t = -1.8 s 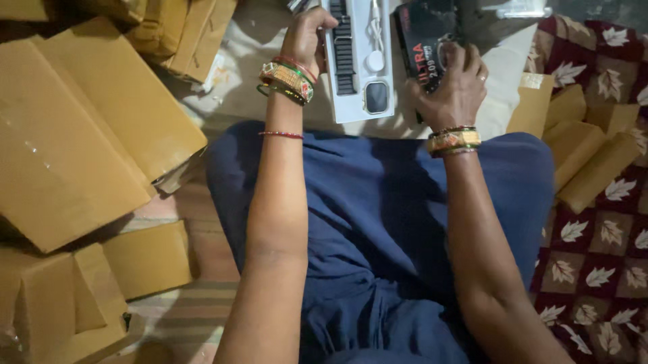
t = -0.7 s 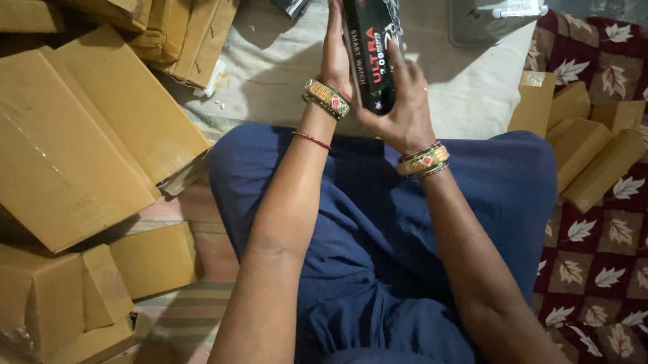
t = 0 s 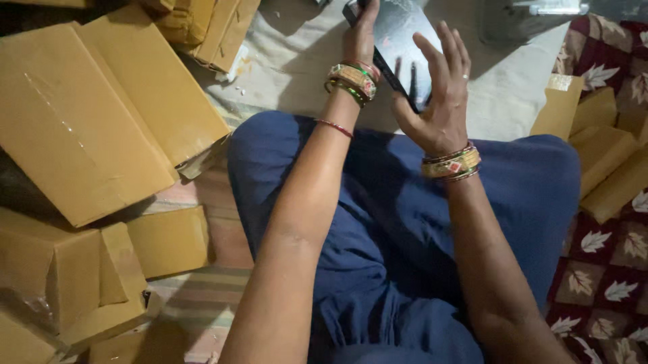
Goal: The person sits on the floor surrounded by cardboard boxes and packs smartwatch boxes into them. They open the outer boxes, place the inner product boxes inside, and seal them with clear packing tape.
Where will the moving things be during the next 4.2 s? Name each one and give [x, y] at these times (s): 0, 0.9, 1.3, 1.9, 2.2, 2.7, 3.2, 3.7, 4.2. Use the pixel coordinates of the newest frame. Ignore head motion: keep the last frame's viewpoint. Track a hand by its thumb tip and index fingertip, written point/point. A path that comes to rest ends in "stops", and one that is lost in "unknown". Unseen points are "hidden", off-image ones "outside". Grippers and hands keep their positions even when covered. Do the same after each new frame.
black Ultra smartwatch box: [397, 49] [415, 15] [413, 9] [374, 64] [316, 61] [478, 80] [578, 73] [610, 80] [588, 76]
small flat brown cardboard box: hidden hidden hidden outside [446, 53] [446, 53] [439, 55] [519, 96] [466, 120]
left hand: outside/[386, 8] [378, 54]/[380, 56] [378, 39]/[380, 44] [336, 8]/[349, 23] [250, 29]/[270, 16] [388, 40]/[384, 43] [469, 102]/[479, 21] [476, 83]/[454, 69] [413, 45]/[409, 24]

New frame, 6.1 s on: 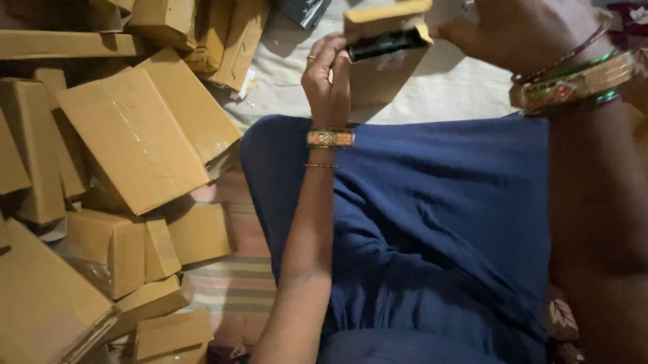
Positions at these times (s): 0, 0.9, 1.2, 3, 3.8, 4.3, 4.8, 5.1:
piece of clear packing tape: hidden hidden hidden hidden hidden [503, 61] [379, 53] [391, 37]
left hand: [340, 54]/[344, 37] [352, 54]/[355, 35] [366, 60]/[361, 33] [397, 58]/[382, 43] [392, 57]/[375, 41] [390, 56]/[376, 42] [393, 62]/[374, 42] [386, 48]/[372, 39]

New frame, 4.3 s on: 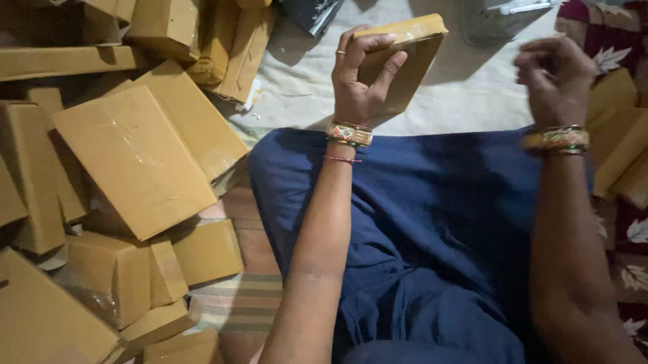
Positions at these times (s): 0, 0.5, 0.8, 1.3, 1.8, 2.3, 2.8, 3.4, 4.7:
small flat brown cardboard box: [399, 63] [393, 64] [398, 63] [401, 61] [385, 69] [388, 66] [402, 75] [397, 71] [395, 70]
piece of clear packing tape: [520, 63] [392, 55] [405, 37] hidden hidden hidden hidden hidden hidden
left hand: [402, 57]/[388, 41] [406, 64]/[387, 42] [399, 49]/[384, 39] [376, 46]/[377, 33] [368, 52]/[366, 38] [370, 54]/[354, 34] [346, 64]/[349, 67] [346, 60]/[341, 57] [318, 49]/[313, 41]
right hand: [525, 57]/[527, 55] [408, 47]/[411, 44] [403, 47]/outside [409, 72]/[406, 55] [390, 59]/[378, 46] [394, 58]/[390, 35] [462, 64]/[468, 57] [445, 76]/[462, 48] [463, 74]/[461, 70]

